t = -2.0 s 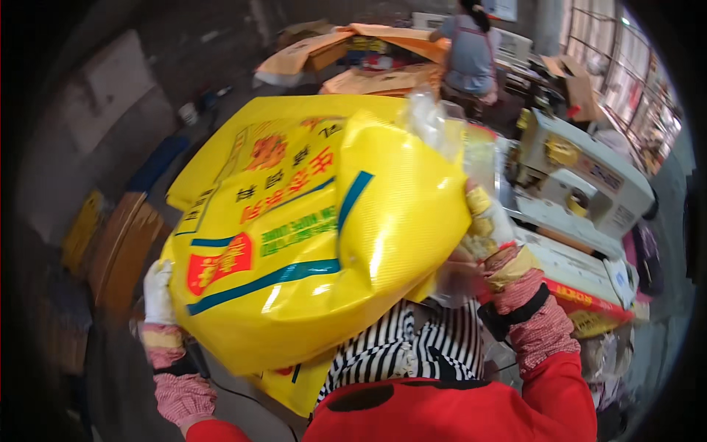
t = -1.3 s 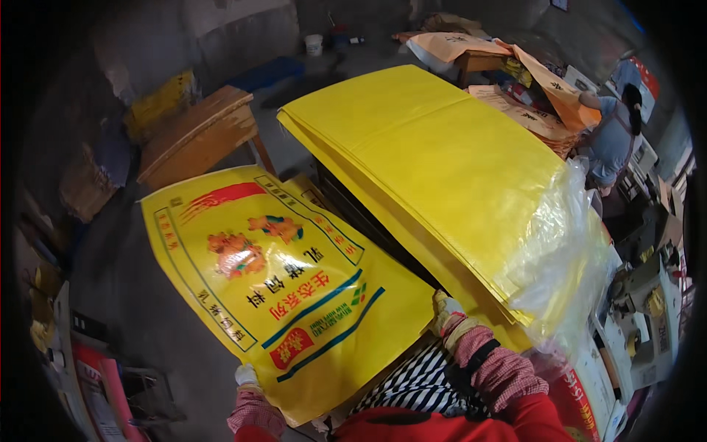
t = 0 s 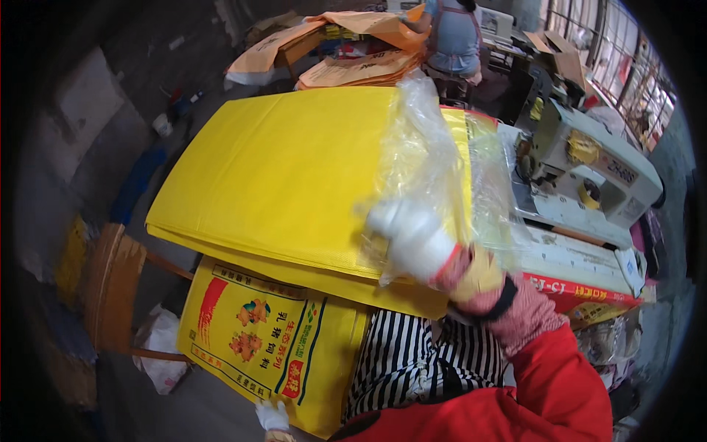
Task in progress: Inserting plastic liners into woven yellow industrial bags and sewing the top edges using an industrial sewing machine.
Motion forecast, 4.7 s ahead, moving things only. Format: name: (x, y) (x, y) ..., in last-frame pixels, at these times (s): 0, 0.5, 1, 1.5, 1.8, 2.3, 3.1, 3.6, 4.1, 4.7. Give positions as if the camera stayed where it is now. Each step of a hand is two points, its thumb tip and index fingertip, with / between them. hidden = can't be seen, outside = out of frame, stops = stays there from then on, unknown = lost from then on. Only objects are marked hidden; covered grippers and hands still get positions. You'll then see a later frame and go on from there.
yellow woven bag: (274, 337) (332, 338) stops
yellow woven bag: (293, 177) (294, 170) (303, 169) (286, 158) (322, 145) (313, 145) (345, 154) (371, 150) (356, 155) (363, 164)
clear plastic liner: (420, 166) (420, 166) (425, 172) (406, 170) (408, 177) (368, 204) (420, 158) (411, 167) (396, 169) (379, 165)
left hand: (275, 409)/(265, 405) (357, 213)/(336, 202) (386, 208)/(352, 195) (349, 160)/(343, 166) (318, 203)/(307, 210) (243, 335)/(226, 343) (358, 168)/(367, 148) (417, 75)/(420, 71) (383, 106)/(381, 107) (396, 29)/(397, 28)
right hand: (371, 245)/(358, 229) (478, 218)/(480, 212) (427, 210)/(422, 204) (412, 213)/(409, 203) (356, 275)/(341, 272) (404, 106)/(400, 113) (330, 138)/(338, 131) (302, 163)/(297, 160) (302, 200)/(297, 179) (332, 270)/(330, 270)

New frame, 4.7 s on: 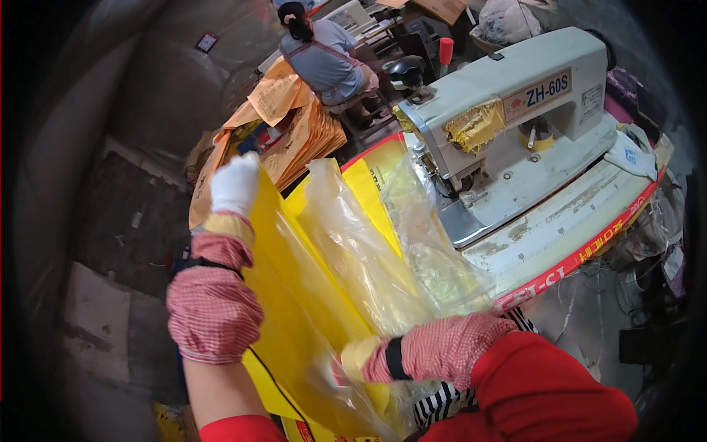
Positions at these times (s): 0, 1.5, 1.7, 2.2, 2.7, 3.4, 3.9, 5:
yellow woven bag: (298, 320) (407, 342) (435, 323) (441, 315) (408, 292) (439, 300) (386, 285) (367, 275)
clear plastic liner: (315, 304) (433, 239) (460, 276) (470, 280) (420, 244) (501, 247) (498, 242) (486, 273)
left hand: (248, 168)/(249, 165) (361, 145)/(357, 144) (404, 183)/(404, 181) (429, 193)/(430, 188) (358, 138)/(359, 138) (485, 224)/(487, 211) (306, 431)/(317, 432) (203, 363)/(191, 362)
right hand: (345, 380)/(347, 377) (440, 319)/(439, 305) (518, 339)/(509, 335) (541, 336)/(535, 318) (472, 283)/(467, 276) (456, 221)/(454, 221) (450, 217)/(455, 214) (454, 224)/(448, 217)

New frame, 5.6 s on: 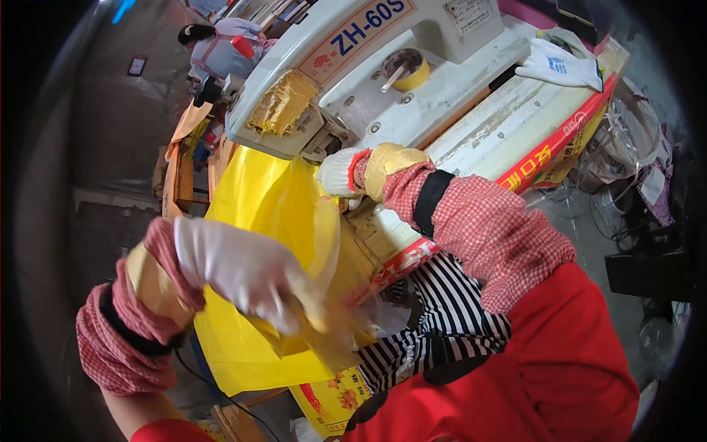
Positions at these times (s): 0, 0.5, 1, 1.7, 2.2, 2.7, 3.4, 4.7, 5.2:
yellow woven bag: (276, 238) (273, 251) (270, 264) (255, 251) (253, 253) (264, 264) (258, 263) (258, 253) (250, 247)
clear plastic liner: (337, 276) (338, 300) hidden hidden (312, 258) (321, 264) (334, 273) (341, 264) (342, 239)
left hand: (291, 314)/(314, 302) (279, 361)/(256, 334) (383, 410)/(380, 401) (383, 368)/(374, 360) (311, 385)/(305, 378) (391, 403)/(387, 394) (391, 405)/(376, 392) (367, 334)/(371, 332) (325, 220)/(323, 205)
right hand: (333, 196)/(335, 189) (338, 196)/(339, 190) (372, 324)/(373, 318) (348, 207)/(348, 189) (345, 210)/(346, 198) (352, 231)/(355, 220) (382, 281)/(380, 254) (381, 265)/(382, 237) (364, 255)/(371, 242)

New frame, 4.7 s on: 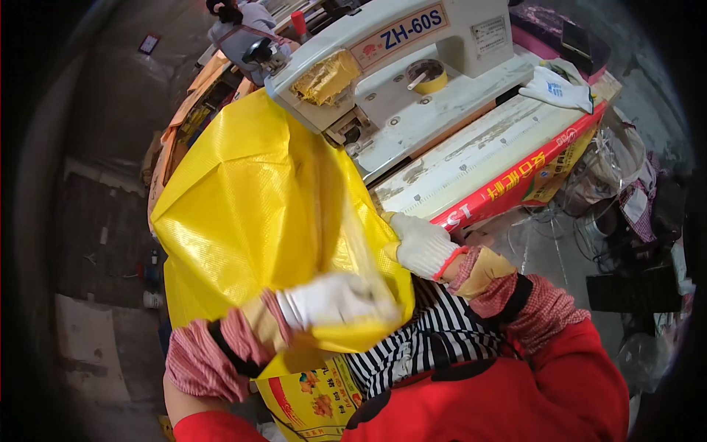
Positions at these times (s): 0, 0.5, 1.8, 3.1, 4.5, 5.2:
yellow woven bag: (271, 215) (256, 214) (236, 230) (268, 230) (292, 226) (275, 193)
clear plastic liner: (353, 238) (352, 219) hidden (384, 293) hidden hidden
left hand: (380, 305)/(380, 307) (340, 197)/(337, 184) (338, 160)/(334, 163) (401, 282)/(374, 239) (399, 391)/(396, 387) (397, 336)/(395, 330)
right hand: (390, 245)/(391, 221) (373, 236)/(378, 227) (375, 295)/(382, 287) (404, 212)/(404, 182) (371, 207)/(372, 205) (368, 177)/(367, 187)

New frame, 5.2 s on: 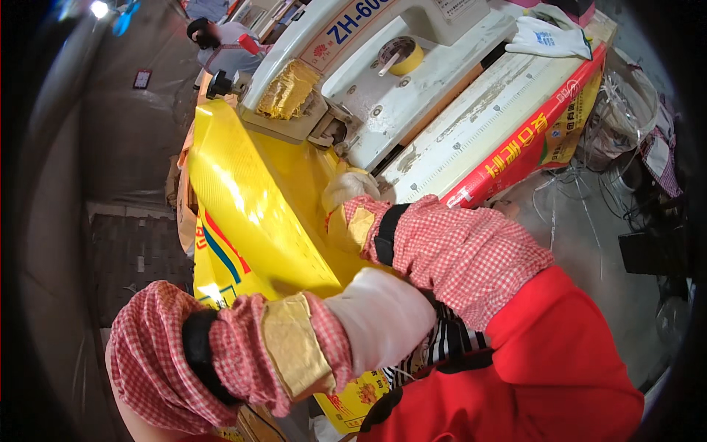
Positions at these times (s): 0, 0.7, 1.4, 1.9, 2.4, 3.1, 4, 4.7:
yellow woven bag: (265, 215) (265, 225) (208, 224) (247, 307) (268, 411) (347, 419) (347, 426) outside
clear plastic liner: hidden (323, 240) (238, 239) (292, 316) hidden hidden hidden hidden
clear plastic liner: hidden hidden (272, 245) (272, 245) (272, 245) (272, 245) (272, 245) (246, 324)
left hand: (389, 339)/(389, 332) (372, 323)/(369, 315) (236, 290)/(237, 293) (259, 374)/(266, 359) outside outside outside (257, 395)/(252, 387)
right hand: (361, 175)/(363, 185) (373, 174)/(378, 179) (307, 202)/(308, 194) (318, 410)/(318, 395) (314, 273)/(305, 281) (343, 331)/(349, 331) outside (293, 440)/(303, 429)

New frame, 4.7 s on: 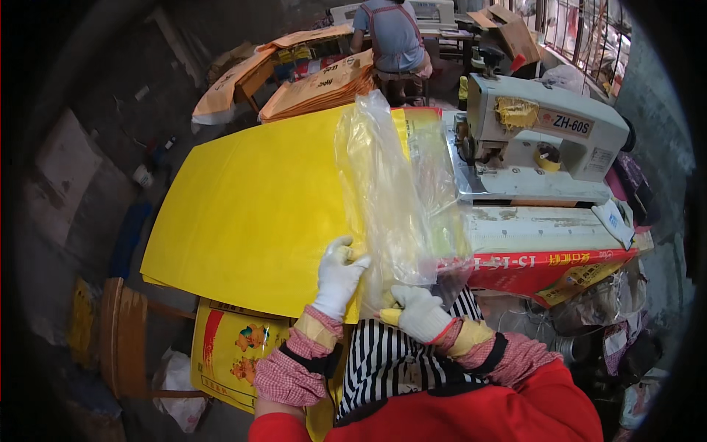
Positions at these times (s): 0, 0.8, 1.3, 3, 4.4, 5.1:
yellow woven bag: (260, 215) (258, 221) (266, 226) (264, 236) (300, 225) (301, 230)
clear plastic liner: (384, 199) (348, 212) (358, 233) (357, 234) (372, 176) (374, 177)
left hand: (361, 255)/(348, 247) (282, 252)/(276, 240) (329, 373)/(337, 348) (331, 138)/(329, 136) (362, 33)/(353, 31) (378, 32)/(357, 37)
right hand: (385, 313)/(397, 307) (418, 197)/(423, 193) (350, 171)/(344, 177) (341, 207)/(332, 203) (402, 292)/(400, 277) (414, 243)/(412, 239)

